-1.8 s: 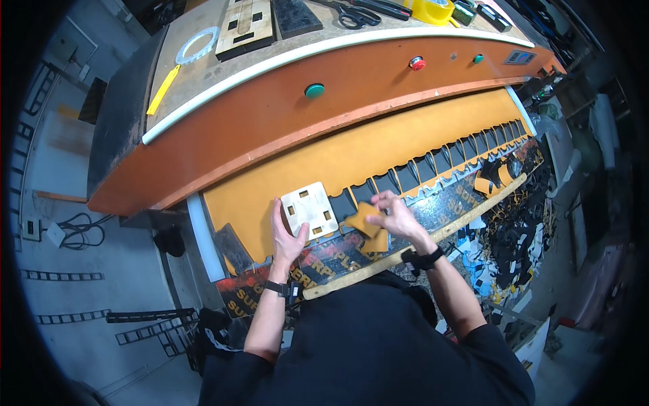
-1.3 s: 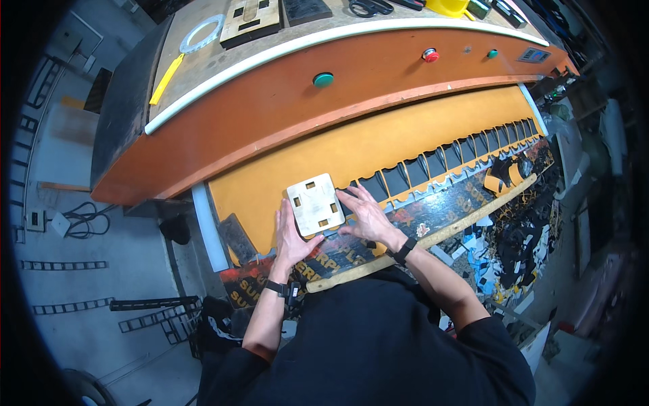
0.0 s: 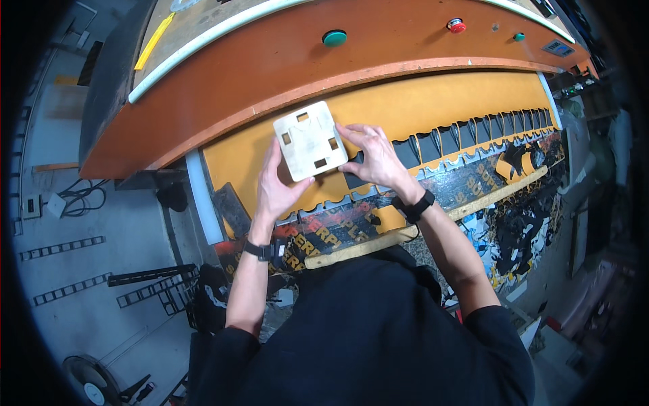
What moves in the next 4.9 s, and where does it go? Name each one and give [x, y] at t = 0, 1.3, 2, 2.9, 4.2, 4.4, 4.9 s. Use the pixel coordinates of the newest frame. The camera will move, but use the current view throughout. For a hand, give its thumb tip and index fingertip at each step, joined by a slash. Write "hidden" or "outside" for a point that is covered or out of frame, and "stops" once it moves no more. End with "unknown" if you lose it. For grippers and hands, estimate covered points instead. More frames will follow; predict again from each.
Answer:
square wooden cutting die: [310, 141] [332, 180] [329, 179] [323, 157] hidden hidden hidden
sliding plywood press tray with wooden handle: [421, 195] [421, 195] [421, 195] [406, 185] [424, 116] [424, 116] [409, 126]
left hand: [306, 180]/[273, 138] [332, 215]/[302, 174] [328, 213]/[298, 173] [327, 227]/[321, 218] [344, 97]/[338, 94] [312, 165]/[298, 161] [319, 175]/[292, 154]
right hand: [344, 169]/[337, 125] [362, 207]/[357, 169] [359, 206]/[353, 168] [353, 221]/[353, 202] [507, 72]/[499, 67] [424, 127]/[423, 116] [392, 143]/[400, 122]

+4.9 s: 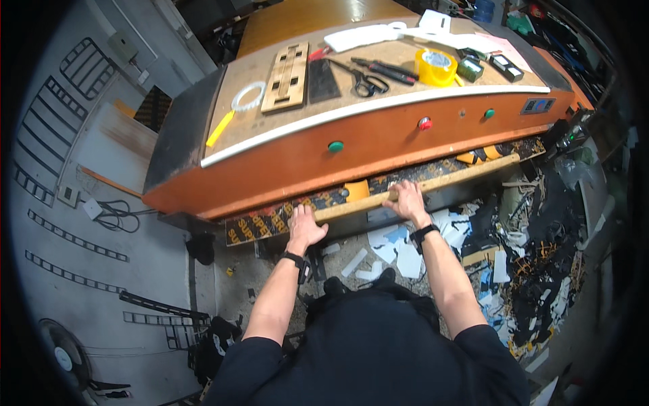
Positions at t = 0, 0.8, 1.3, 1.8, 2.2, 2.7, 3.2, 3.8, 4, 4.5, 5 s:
square wooden cutting die: hidden [313, 199] [343, 205] [295, 226] [294, 224] [293, 223] [290, 222] [292, 218] [291, 210] [293, 216] [287, 216]
sliding plywood press tray with wooden handle: [385, 185] [372, 237] stops
small yellow leather cutout: hidden hidden [334, 224] [334, 228] [334, 231] [332, 234] [367, 253] [376, 254] stops
left hand: [326, 226]/[308, 210] [305, 206]/[304, 197] [319, 235]/[315, 216] [301, 236]/[287, 215] [300, 236]/[287, 216] [300, 237]/[287, 217] [301, 245]/[276, 220] [305, 259]/[286, 226] [305, 253]/[287, 221] [306, 263]/[297, 227] [306, 265]/[297, 229]
right hand: [383, 204]/[390, 189] [351, 201]/[356, 199] [368, 222]/[369, 223] [320, 238]/[329, 240] [332, 235]/[353, 223] [332, 233]/[347, 225] [367, 251]/[371, 238] [324, 254]/[325, 222] [326, 244]/[324, 210] [333, 256]/[335, 225] [334, 260]/[337, 229]

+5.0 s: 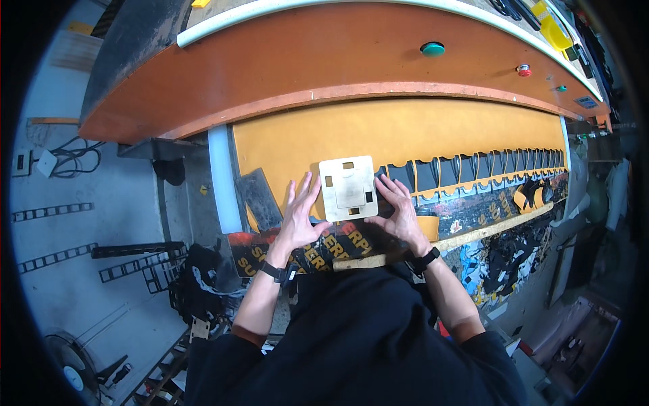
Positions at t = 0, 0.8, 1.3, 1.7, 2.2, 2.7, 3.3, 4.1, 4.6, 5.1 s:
square wooden cutting die: [348, 188] [347, 181] [347, 183] [336, 144] [336, 144] [336, 144] [336, 144] [336, 144] [336, 144] [344, 171]
sliding plywood press tray with wooden handle: [443, 221] [443, 221] [443, 221] [443, 221] [445, 158] [497, 151] [488, 138] [440, 171] [387, 178] [418, 230]
left hand: [329, 224]/[320, 175] [326, 219]/[312, 173] [326, 219]/[311, 174] [324, 209]/[313, 182] [355, 205]/[342, 189] [356, 161]/[340, 154] [361, 147]/[345, 144] [333, 170]/[319, 171] [317, 157]/[313, 151] [320, 183]/[315, 156]
right hand: [368, 221]/[377, 179] [361, 217]/[370, 174] [362, 218]/[371, 175] [386, 197]/[399, 172] [416, 172]/[424, 154] [531, 124]/[533, 117] [476, 136]/[476, 123] [423, 160]/[444, 146] [409, 150]/[419, 147] [375, 173]/[381, 172]

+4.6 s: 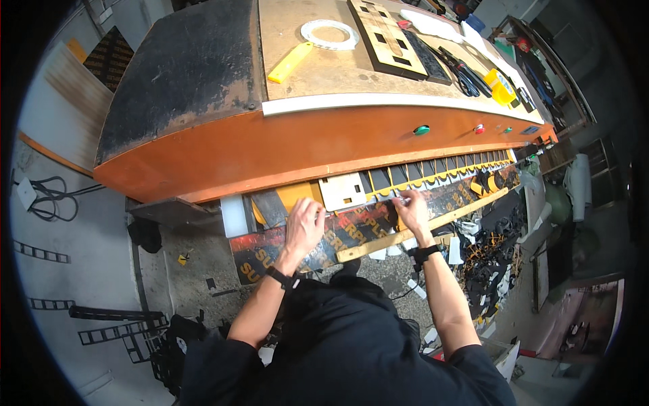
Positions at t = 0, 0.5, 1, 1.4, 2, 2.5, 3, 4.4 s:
square wooden cutting die: [343, 192] [354, 220] [326, 245] [322, 246] [321, 248] [321, 248] [321, 248] [328, 244]
sliding plywood press tray with wooden handle: [396, 216] [422, 246] stops
dark rectangular block: [270, 207] [270, 207] [270, 207] [270, 207] [274, 250] [273, 246] [256, 253] [254, 258]
small yellow leather cutout: hidden hidden hidden [344, 235] [346, 239] [362, 234] [415, 254] [414, 258]
left hand: [324, 214]/[319, 209] [327, 236]/[320, 213] [305, 243]/[288, 219] [303, 249]/[289, 223] [281, 249]/[259, 232] [292, 251]/[257, 249] [270, 256]/[240, 247] [326, 274]/[298, 235]
right hand: [395, 199]/[401, 196] [371, 223]/[375, 222] [339, 245]/[346, 242] [350, 234]/[363, 228] [345, 245]/[357, 233] [366, 237]/[372, 234] [412, 243]/[418, 233] [352, 267]/[345, 237]

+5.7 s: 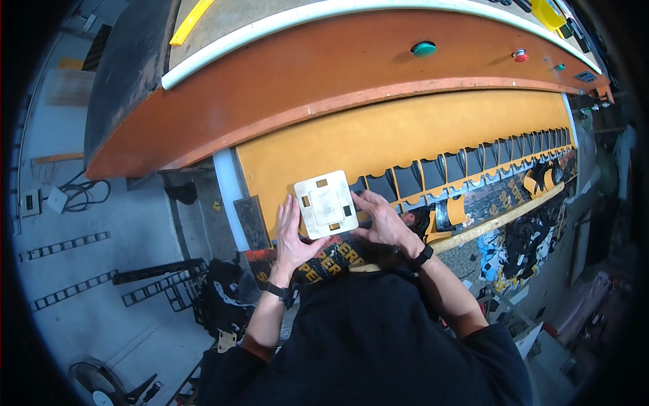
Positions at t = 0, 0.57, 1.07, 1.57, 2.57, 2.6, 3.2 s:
square wooden cutting die: [326, 205] [324, 204] [310, 166] hidden hidden hidden hidden
sliding plywood press tray with wooden handle: [431, 215] [431, 215] [406, 181] [436, 140] [488, 120] [485, 123] [484, 127]
left hand: [325, 237]/[296, 196] [325, 235]/[292, 196] [337, 231]/[329, 210] [355, 195]/[334, 180] [331, 162]/[319, 166] [328, 160]/[315, 166] [335, 162]/[320, 159]
right hand: [355, 232]/[351, 193] [352, 231]/[347, 191] [368, 212]/[376, 185] [452, 139]/[459, 122] [379, 180]/[375, 159] [364, 188]/[358, 164] [339, 172]/[361, 149]

